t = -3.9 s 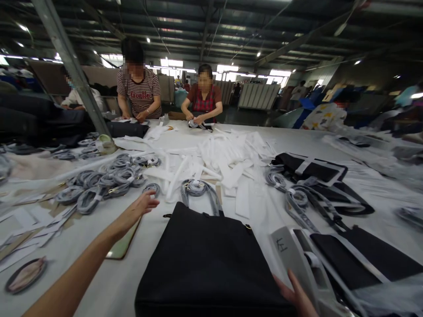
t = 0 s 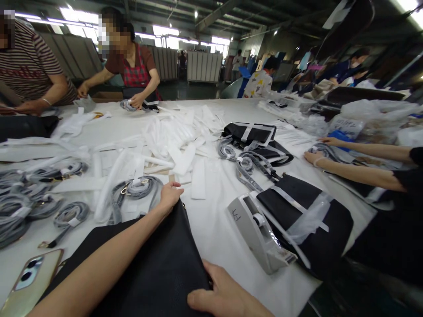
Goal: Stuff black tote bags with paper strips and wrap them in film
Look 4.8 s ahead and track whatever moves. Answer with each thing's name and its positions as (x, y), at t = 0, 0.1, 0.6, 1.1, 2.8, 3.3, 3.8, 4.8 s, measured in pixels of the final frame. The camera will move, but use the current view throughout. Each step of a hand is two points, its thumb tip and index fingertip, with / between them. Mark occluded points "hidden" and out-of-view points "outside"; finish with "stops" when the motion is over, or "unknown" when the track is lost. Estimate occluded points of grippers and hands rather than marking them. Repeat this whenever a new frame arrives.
black tote bag: (142, 269) (144, 270) (135, 282) (114, 300) (126, 304) (139, 283) (131, 291) (158, 272)
left hand: (184, 184)/(181, 187) (189, 187)/(186, 189) (207, 218)/(198, 220) outside unknown
right hand: (193, 301)/(181, 270) (198, 297)/(182, 270) outside/(180, 283) (192, 289)/(188, 269) outside/(195, 273) (202, 295)/(201, 279) (206, 315)/(199, 288) (218, 278)/(208, 268)

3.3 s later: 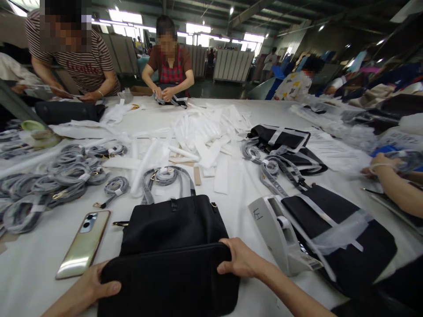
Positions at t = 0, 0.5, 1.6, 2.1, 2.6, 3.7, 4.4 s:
black tote bag: (171, 251) (170, 253) (190, 245) (187, 252) (188, 249) (171, 269) (170, 268)
right hand: (224, 275)/(224, 261) (234, 287)/(226, 266) (242, 264)/(229, 255) (211, 248)/(218, 258) (244, 306)/(234, 289) (225, 290)/(213, 271) (211, 260)/(206, 257)

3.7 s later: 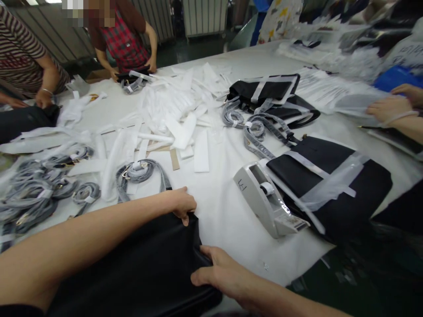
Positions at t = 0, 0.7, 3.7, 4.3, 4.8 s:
black tote bag: (142, 269) (148, 263) (136, 253) (141, 262) (145, 270)
left hand: (186, 224)/(184, 217) (183, 209)/(185, 201) (68, 239)/(89, 229) (80, 214)/(87, 210) (93, 273)/(113, 259)
right hand: (196, 280)/(188, 259) (185, 249)/(183, 245) unknown

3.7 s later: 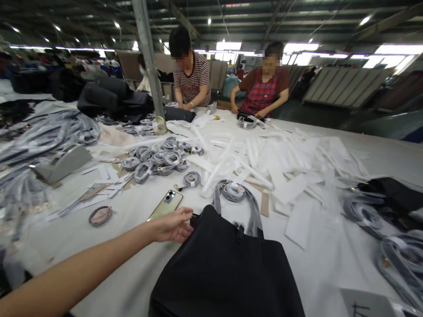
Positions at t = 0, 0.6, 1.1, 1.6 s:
black tote bag: (225, 273) (228, 287) (230, 300) (228, 295)
left hand: (194, 214)/(193, 213) (201, 201)/(196, 197) (194, 255)/(196, 253) outside/(175, 284)

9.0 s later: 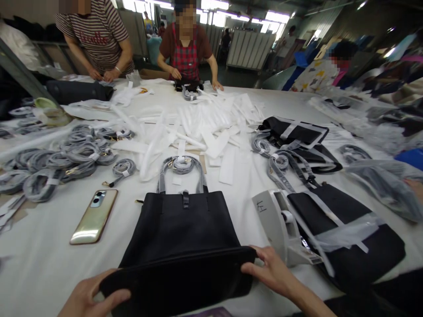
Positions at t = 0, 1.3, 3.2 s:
black tote bag: (182, 251) (185, 232) hidden
left hand: (124, 288)/(129, 274) (151, 198)/(148, 205) unknown
right hand: (240, 264)/(242, 264) (191, 248)/(185, 228) unknown

